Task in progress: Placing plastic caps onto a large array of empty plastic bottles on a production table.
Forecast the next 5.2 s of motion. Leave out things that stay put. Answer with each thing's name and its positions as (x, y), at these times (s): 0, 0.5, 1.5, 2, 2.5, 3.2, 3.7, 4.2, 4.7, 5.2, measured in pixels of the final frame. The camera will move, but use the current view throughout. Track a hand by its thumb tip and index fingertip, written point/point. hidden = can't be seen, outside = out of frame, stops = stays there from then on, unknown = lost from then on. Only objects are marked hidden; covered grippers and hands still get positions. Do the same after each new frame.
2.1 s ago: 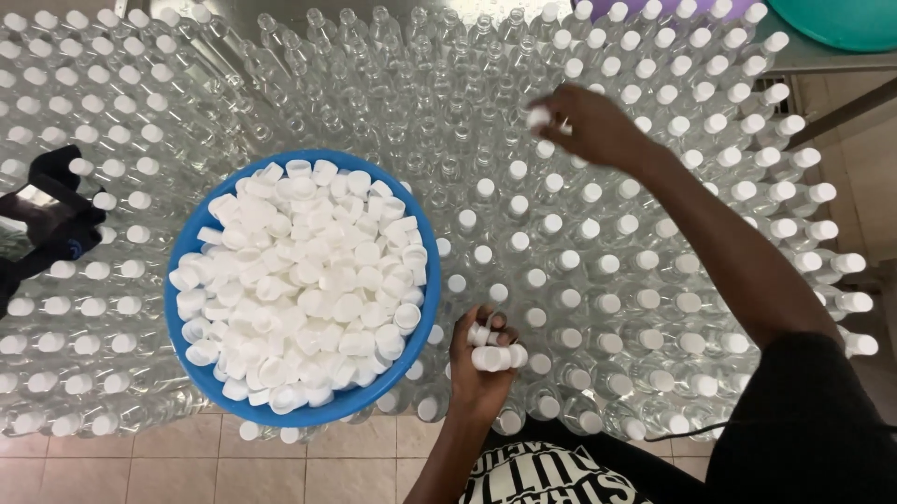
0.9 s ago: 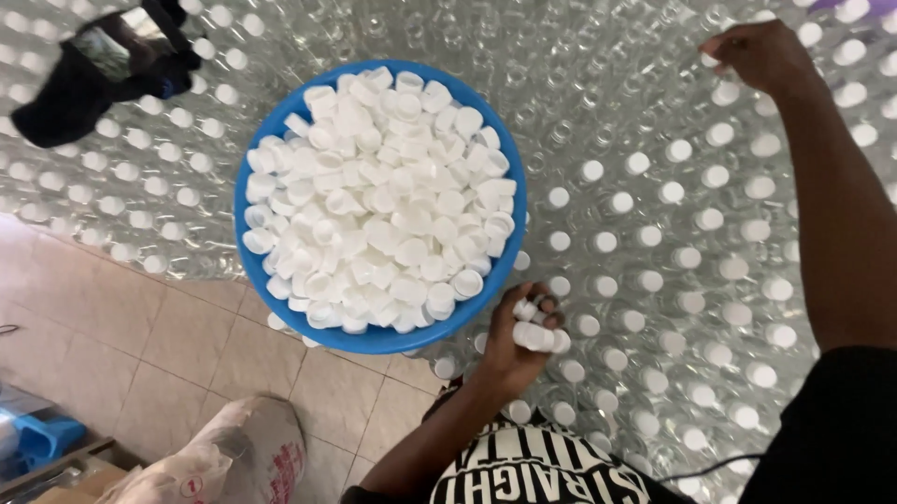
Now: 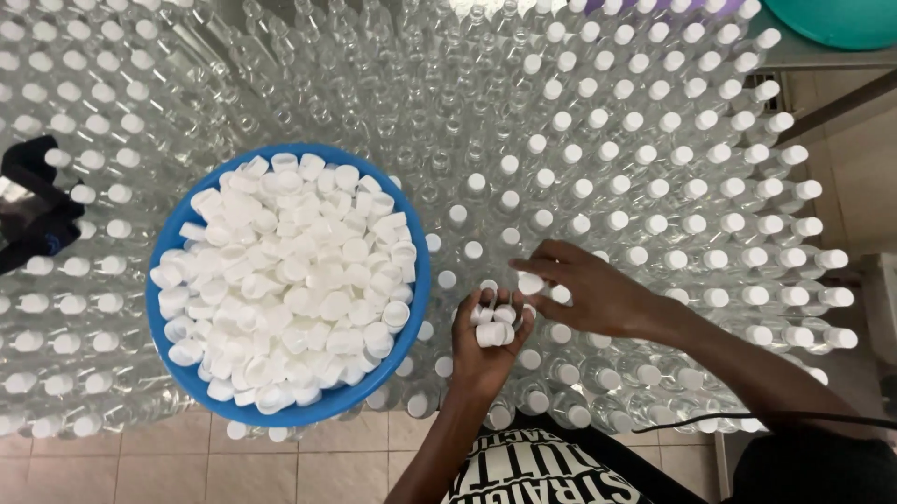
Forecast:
handful of white caps: (493, 326) (474, 356) (472, 340) (490, 333) (524, 370) (485, 388) (488, 368) (499, 362) (499, 361) (519, 357)
white bottle cap: (530, 281) outside (512, 3) outside stops
white bottle cap: hidden hidden hidden hidden hidden hidden hidden hidden (486, 329) (514, 256)
left hand: (480, 288)/(491, 293) (451, 306)/(465, 335) (452, 303)/(475, 323) (457, 282)/(502, 330) (518, 302)/(553, 363) (490, 333)/(489, 356) (477, 317)/(495, 353) (479, 306)/(505, 343) (458, 305)/(520, 350) (493, 303)/(531, 327)
right hand: (535, 296)/(513, 263) (515, 8)/outside outside (487, 4)/outside (534, 356)/(527, 338) (522, 27)/(535, 33) (521, 8)/(530, 10) (529, 21)/(529, 21) (502, 193)/(480, 171) (521, 267)/(500, 242)

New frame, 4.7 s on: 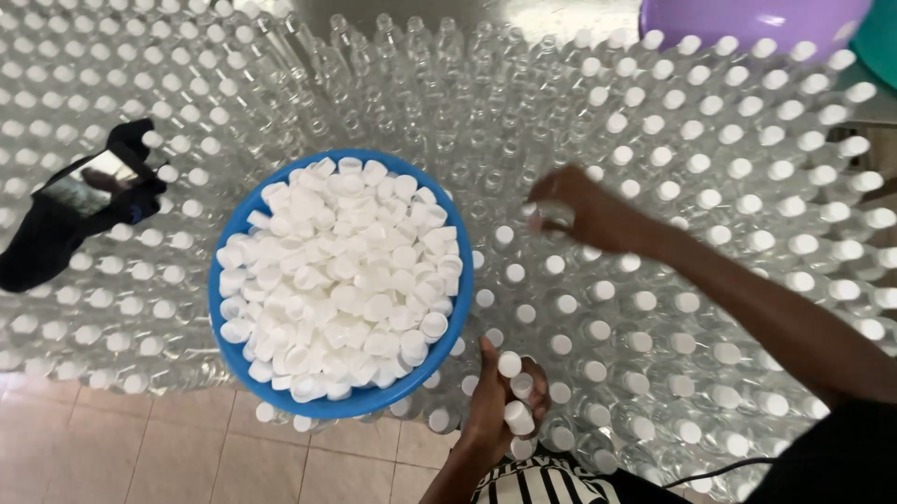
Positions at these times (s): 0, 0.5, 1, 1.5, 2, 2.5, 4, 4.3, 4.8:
blue basin of white caps: (341, 283) (341, 283) (341, 283) (341, 283) (341, 283) (340, 283) (855, 366) (845, 366) (752, 325)
handful of white caps: (517, 399) (539, 398) (469, 421) (484, 410) (451, 445) (386, 485) outside outside (382, 477)
white bottle cap: (509, 364) (547, 294) (577, 126) (576, 127) (574, 115) hidden hidden hidden hidden
white bottle cap: hidden hidden hidden hidden hidden hidden hidden (460, 477) (415, 440)
left hand: (483, 336)/(540, 392) (519, 339)/(555, 369) (468, 377)/(474, 370) (487, 364)/(492, 358) (451, 395)/(453, 389) (388, 437)/(389, 438) (459, 473)/(484, 480) (443, 465)/(494, 470) (415, 434)/(409, 467)
right hand: (542, 229)/(522, 206) (552, 307)/(534, 279) (563, 130)/(575, 122) (572, 123)/(570, 125) (553, 119)/(560, 120) (440, 266)/(438, 266) (886, 502)/(873, 468) outside (410, 475)/(423, 434)

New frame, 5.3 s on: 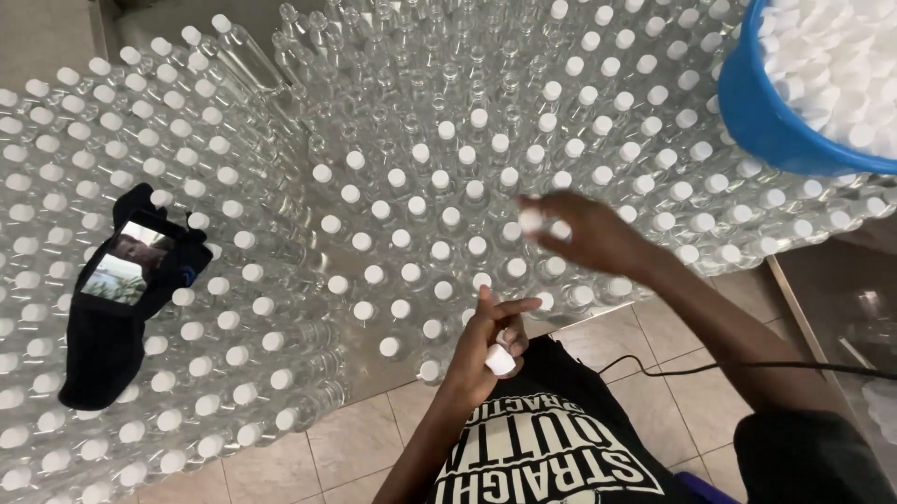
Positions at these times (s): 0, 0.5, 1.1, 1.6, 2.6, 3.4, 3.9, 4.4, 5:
handful of white caps: (500, 356) (454, 337) (473, 295) (485, 291) (501, 284) (477, 300) (473, 297) (485, 277) (510, 277)
white bottle cap: (530, 220) (514, 109) (513, 109) (512, 108) stops
white bottle cap: hidden hidden hidden hidden (495, 263) (557, 31) (554, 37) (554, 35) (568, 19)
left hand: (488, 292)/(535, 308) (428, 295)/(452, 306) (456, 252)/(472, 268) (465, 246)/(481, 262) (461, 235)/(489, 249) (462, 266)/(466, 267) (458, 267)/(461, 269) (467, 239)/(485, 227) (492, 227)/(528, 263)
right hand: (532, 236)/(524, 209) (510, 118)/(511, 103) (508, 112)/(506, 116) (509, 114)/(507, 104) (495, 277)/(479, 265) (548, 47)/(550, 26) (546, 34)/(547, 43) (550, 35)/(548, 37) (507, 259)/(496, 237)

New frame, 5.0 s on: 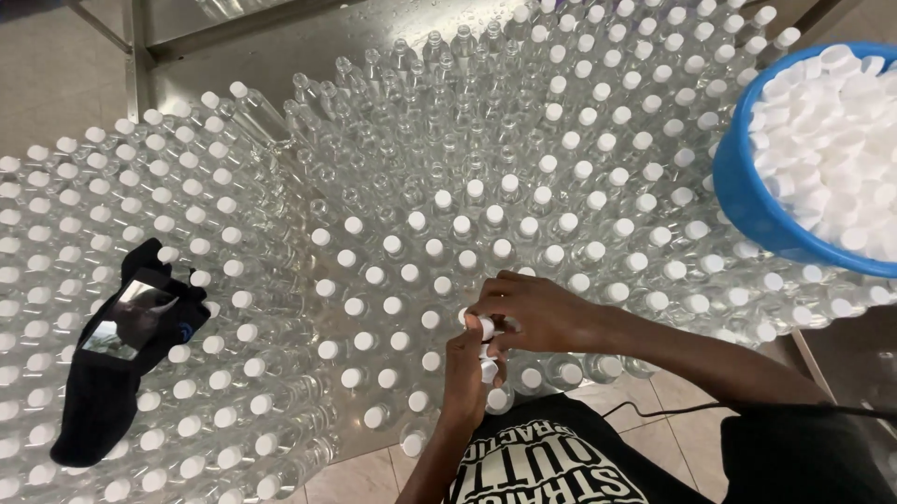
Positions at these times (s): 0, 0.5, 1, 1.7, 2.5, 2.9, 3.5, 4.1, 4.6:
handful of white caps: (488, 365) (481, 369) (455, 380) (471, 368) (471, 394) (467, 391) (451, 380) (456, 355) (454, 367)
white bottle cap: (485, 326) (540, 140) (537, 136) (540, 138) (530, 144) stops
white bottle cap: hidden hidden hidden (472, 338) (480, 346) (495, 206) (512, 149) (514, 157) (499, 170)
left hand: (472, 314)/(507, 350) (479, 347)/(483, 317) (444, 348)/(449, 335) (468, 340)/(474, 318) (468, 346)/(481, 334) (450, 351)/(462, 342) (445, 376)/(431, 360) (440, 344)/(444, 344) (448, 350)/(455, 326)
right hand: (488, 344)/(479, 318) (531, 152)/(533, 143) (531, 131)/(537, 133) (534, 134)/(534, 130) (479, 366)/(456, 347) (493, 225)/(479, 195) (502, 161)/(506, 145) (509, 151)/(506, 151) (503, 178)/(494, 155)

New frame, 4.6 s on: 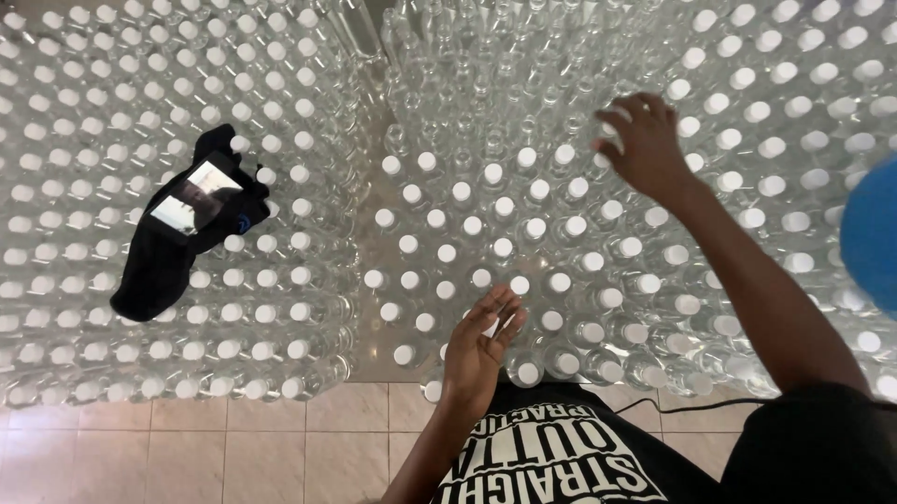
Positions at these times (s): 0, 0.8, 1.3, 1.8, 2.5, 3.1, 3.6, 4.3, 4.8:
blue basin of white caps: (873, 238) (873, 238) (873, 238) (873, 238) (873, 238) (873, 238) (873, 238) outside outside
white bottle cap: (588, 135) (553, 153) (553, 153) (553, 153) hidden hidden hidden hidden hidden
white bottle cap: hidden (525, 234) (566, 112) (563, 119) (580, 117) hidden hidden hidden hidden
left hand: (491, 309)/(502, 288) (500, 335)/(484, 276) outside unknown
right hand: (594, 145)/(592, 117) (527, 252)/(524, 222) (554, 128)/(559, 105) (553, 119)/(561, 113) (577, 114)/(575, 111) (881, 306)/(896, 258) outside outside outside

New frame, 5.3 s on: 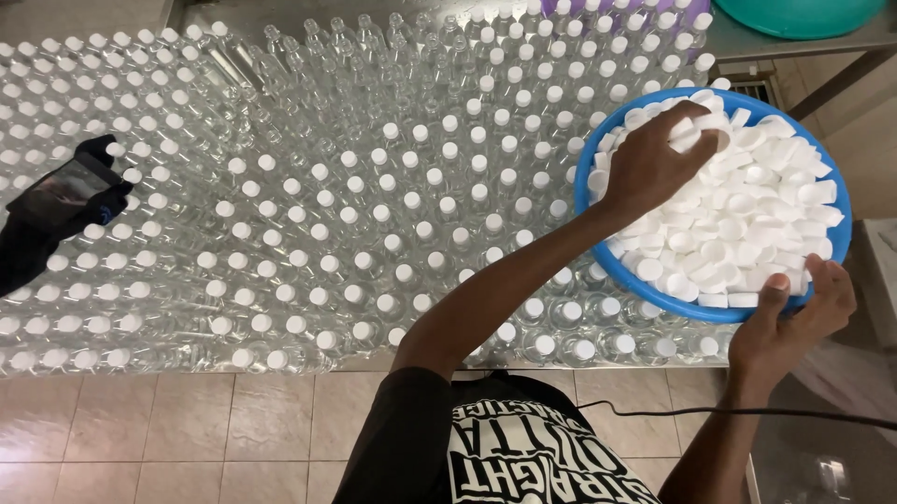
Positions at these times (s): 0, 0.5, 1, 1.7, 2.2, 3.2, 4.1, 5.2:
blue basin of white caps: (713, 204) (683, 226) (683, 226) (683, 226) (683, 226) (683, 226) (683, 226) hidden
handful of white caps: (694, 132) (542, 183) (404, 316) (270, 306) (265, 298) (252, 297) (266, 300) (282, 281)
white bottle cap: hidden hidden (411, 287) (379, 265) (388, 216) (390, 236) (487, 75) (504, 79)
left hand: (715, 133)/(704, 117) (548, 149)/(563, 146) (408, 284)/(418, 281) (269, 277)/(288, 280) (263, 269)/(277, 273) (251, 269)/(263, 276) (259, 275)/(268, 282) (276, 256)/(288, 265)
right hand: (782, 276)/(810, 260) (811, 308)/(842, 285) (409, 303)/(403, 266) (372, 278)/(379, 251) (378, 222)/(386, 202) (384, 248)/(391, 220) (473, 77)/(483, 66) (494, 74)/(492, 77)

